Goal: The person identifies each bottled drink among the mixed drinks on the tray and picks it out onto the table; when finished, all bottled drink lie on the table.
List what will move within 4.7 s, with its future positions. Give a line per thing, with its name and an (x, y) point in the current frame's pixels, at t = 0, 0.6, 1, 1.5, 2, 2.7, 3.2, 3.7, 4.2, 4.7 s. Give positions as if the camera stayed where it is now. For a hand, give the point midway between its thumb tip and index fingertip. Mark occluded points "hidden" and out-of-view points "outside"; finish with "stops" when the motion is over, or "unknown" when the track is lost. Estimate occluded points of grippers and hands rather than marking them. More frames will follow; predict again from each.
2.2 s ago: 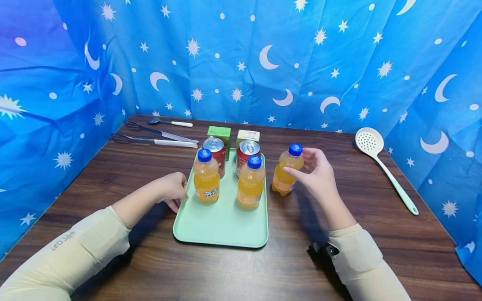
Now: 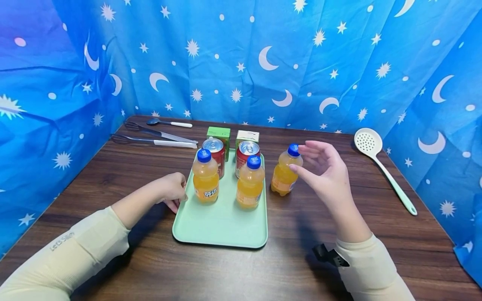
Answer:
right hand: (302, 155) (289, 162) (282, 166) (274, 171) (270, 174) (270, 175) (266, 176) (265, 175) (263, 175) (261, 173)

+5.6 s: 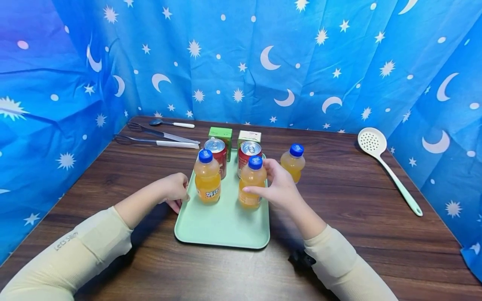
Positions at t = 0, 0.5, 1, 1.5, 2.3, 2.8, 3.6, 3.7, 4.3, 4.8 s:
orange soda bottle with blue cap: (252, 185) (253, 184) (253, 184) (253, 184) (254, 178) (254, 179) (256, 180) (256, 181) (261, 183) (267, 186)
right hand: (254, 175) (252, 176) (252, 175) (252, 174) (254, 169) (253, 170) (255, 172) (256, 172) (261, 175) (266, 177)

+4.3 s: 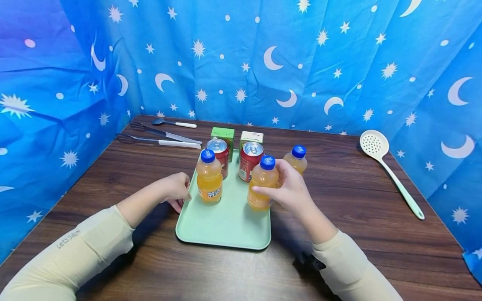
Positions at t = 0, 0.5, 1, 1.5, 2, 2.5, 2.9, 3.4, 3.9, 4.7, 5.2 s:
orange soda bottle with blue cap: (263, 184) (268, 187) (272, 187) (277, 188) (281, 189) (286, 191) (289, 191) (292, 192) (295, 191) (303, 191) (307, 191)
right hand: (263, 176) (268, 178) (272, 178) (278, 178) (282, 179) (287, 180) (291, 181) (294, 182) (297, 181) (305, 178) (309, 177)

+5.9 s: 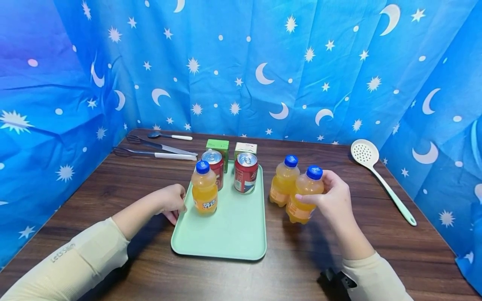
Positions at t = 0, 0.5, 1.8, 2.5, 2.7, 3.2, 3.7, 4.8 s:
orange soda bottle with blue cap: (305, 196) (309, 195) (316, 192) (317, 190) stops
right hand: (307, 183) (310, 184) (320, 180) (322, 177) stops

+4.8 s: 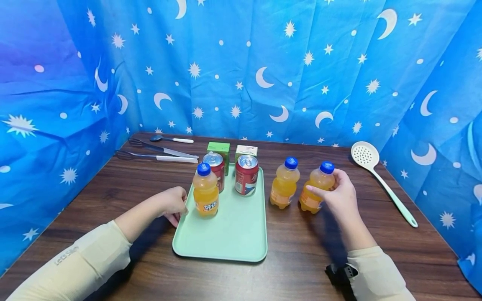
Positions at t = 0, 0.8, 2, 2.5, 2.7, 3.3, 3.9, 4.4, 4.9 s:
right hand: (322, 177) (331, 170) (331, 166) (308, 175) (294, 184) (283, 191) (282, 191) (279, 191) (275, 190)

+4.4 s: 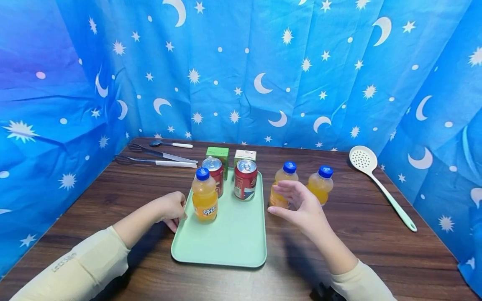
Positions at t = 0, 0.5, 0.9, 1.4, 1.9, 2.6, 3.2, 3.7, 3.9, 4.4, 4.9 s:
right hand: (278, 195) (274, 194) (270, 192) (264, 191) (260, 191) (256, 191) (253, 190) (250, 189) (248, 188) (246, 186) (239, 186)

